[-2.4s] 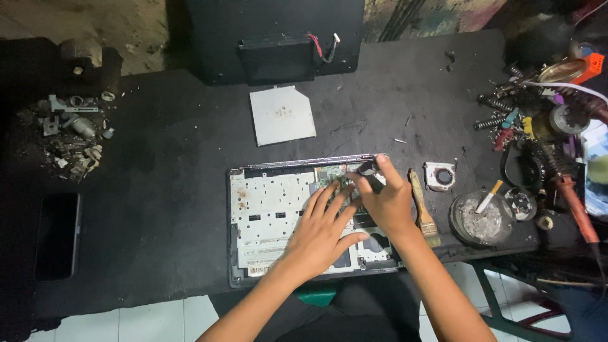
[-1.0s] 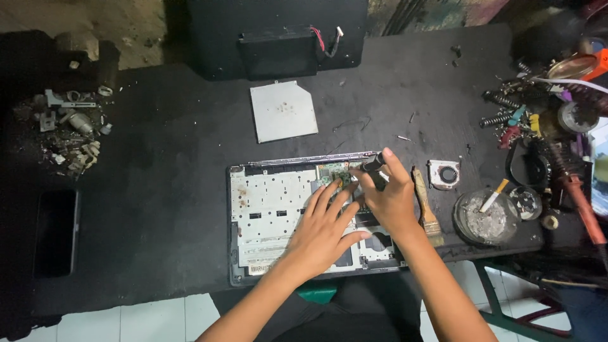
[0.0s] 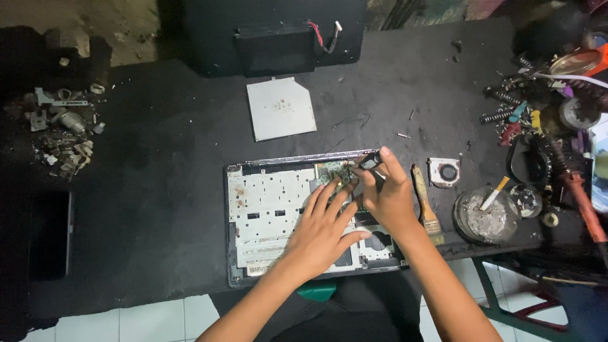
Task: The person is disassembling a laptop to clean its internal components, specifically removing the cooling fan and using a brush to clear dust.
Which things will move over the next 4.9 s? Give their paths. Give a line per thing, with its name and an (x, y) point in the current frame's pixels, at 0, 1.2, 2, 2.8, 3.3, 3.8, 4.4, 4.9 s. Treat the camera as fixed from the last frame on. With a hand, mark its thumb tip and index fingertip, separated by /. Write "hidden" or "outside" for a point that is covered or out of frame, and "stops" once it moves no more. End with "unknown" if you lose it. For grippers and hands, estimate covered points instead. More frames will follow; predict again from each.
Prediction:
black and white screwdriver: (370, 161) (399, 320) (394, 309) (390, 299) (393, 298) (390, 293) (386, 296) (490, 325)
left hand: (368, 235)/(356, 206) (368, 224)/(367, 196) (366, 194)/(375, 179) (251, 250)/(249, 214) (251, 277)/(230, 224) (259, 139)/(262, 128) (279, 107)/(274, 105) (356, 273)/(366, 278)
right hand: (362, 169)/(381, 149) (391, 317)/(376, 300) (385, 303)/(372, 288) (387, 301)/(377, 284) (391, 298)/(381, 280) (387, 297)/(378, 279) (383, 299)/(376, 283) (488, 341)/(502, 279)

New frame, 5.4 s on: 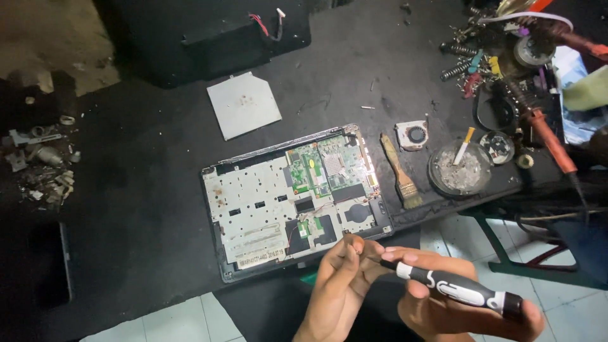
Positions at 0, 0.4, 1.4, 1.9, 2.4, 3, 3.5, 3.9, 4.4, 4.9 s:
black and white screwdriver: (447, 285) (444, 283) (458, 283) (429, 303) (416, 306) (417, 272) (417, 267) (422, 265) (424, 271) (385, 220)
small silver laptop cooling fan: (413, 135) (413, 135) (413, 135) (413, 135) (413, 135) (413, 135) (413, 135) (413, 135) (420, 135) (310, 182)
left hand: (354, 245)/(361, 255) (357, 247)/(366, 255) (380, 260)/(386, 266) (374, 271)/(384, 276) (358, 275)/(365, 280) (257, 120)/(257, 119) (260, 105)/(259, 102) (413, 136)/(406, 107) (420, 139)/(418, 125) (310, 181)/(304, 168)
right hand: (416, 287)/(416, 259) (407, 281)/(403, 259) (421, 267)/(426, 276) (400, 290)/(404, 278) (391, 294)/(387, 287) (409, 271)/(437, 250) (407, 269)/(431, 243) (411, 268)/(435, 243) (415, 273)/(438, 249) (383, 231)/(380, 193)

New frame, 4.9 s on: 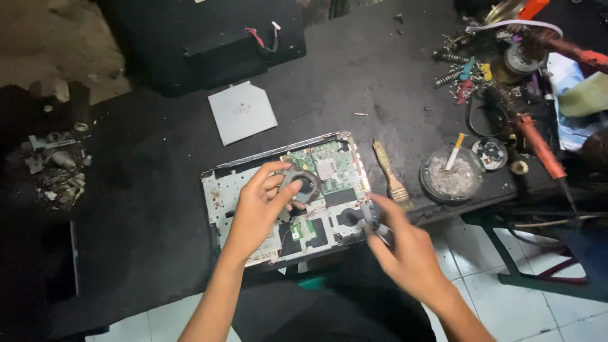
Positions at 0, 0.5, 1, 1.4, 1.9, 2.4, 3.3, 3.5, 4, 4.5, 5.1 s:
black and white screwdriver: (375, 224) (372, 237) (378, 239) (378, 239) (376, 239) (374, 241) (372, 203) (370, 201) (367, 198) stops
small silver laptop cooling fan: (300, 185) (323, 198) (345, 216) stops
left hand: (299, 184)/(295, 171) (319, 203)/(321, 187) (341, 217)/(345, 200) (345, 218)/(345, 203) (342, 217)/(342, 202) (343, 215)/(342, 199) (350, 207)/(353, 196) stops
right hand: (373, 235)/(371, 197) (374, 247)/(363, 231) (378, 244)/(368, 229) (380, 244)/(367, 228) (378, 244)/(365, 228) (375, 243)/(358, 225) (374, 210)/(365, 196) (373, 210)/(365, 193) (371, 211)/(365, 192) (365, 209)/(363, 190) (364, 206)/(363, 190)

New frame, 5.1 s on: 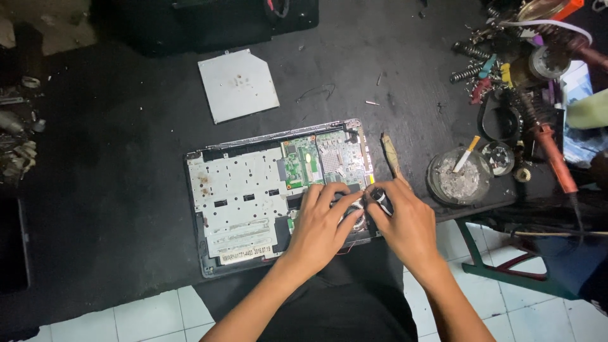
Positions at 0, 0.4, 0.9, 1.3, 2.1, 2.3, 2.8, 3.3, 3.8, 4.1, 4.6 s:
black and white screwdriver: (378, 196) (378, 195) (370, 194) (371, 194) (401, 267) (380, 282) (377, 270) (374, 277) (384, 286) (392, 206) (438, 201)
left hand: (358, 211)/(361, 197) (358, 211)/(361, 196) (358, 210)/(356, 198) (358, 210)/(357, 197) (345, 201)/(352, 193) (350, 201)/(354, 193) (223, 95)/(227, 91) (225, 85)/(222, 88) (285, 209)/(287, 215) (278, 172)/(282, 172) (178, 203)/(191, 204)
right hand: (371, 206)/(371, 189) (371, 205)/(372, 189) (377, 204)/(380, 192) (377, 202)/(382, 194) (378, 271)/(374, 274) (365, 279)/(357, 290) (365, 267)/(355, 273) (366, 279)/(366, 259) (380, 310)/(378, 251) (386, 215)/(406, 170) (431, 198)/(463, 178)

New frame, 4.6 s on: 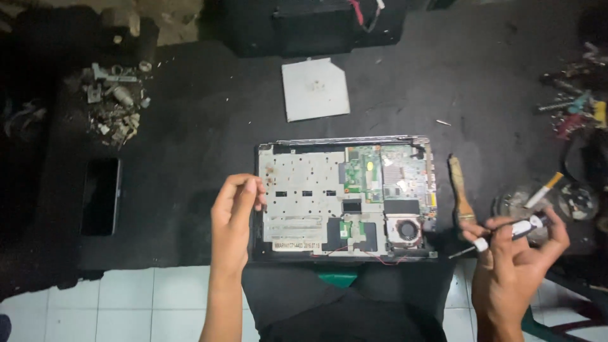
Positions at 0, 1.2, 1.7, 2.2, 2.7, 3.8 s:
black and white screwdriver: (508, 232) (484, 229) outside outside outside (460, 251)
left hand: (254, 184)/(263, 188) (272, 197)/(273, 197) (419, 312)/(397, 282) (419, 319)/(390, 287) (412, 303)/(396, 285) (394, 238)/(403, 207)
right hand: (500, 227)/(541, 212) (487, 229)/(519, 207) outside/(493, 321) outside/(473, 323) outside/(465, 318) (442, 256)/(484, 250)

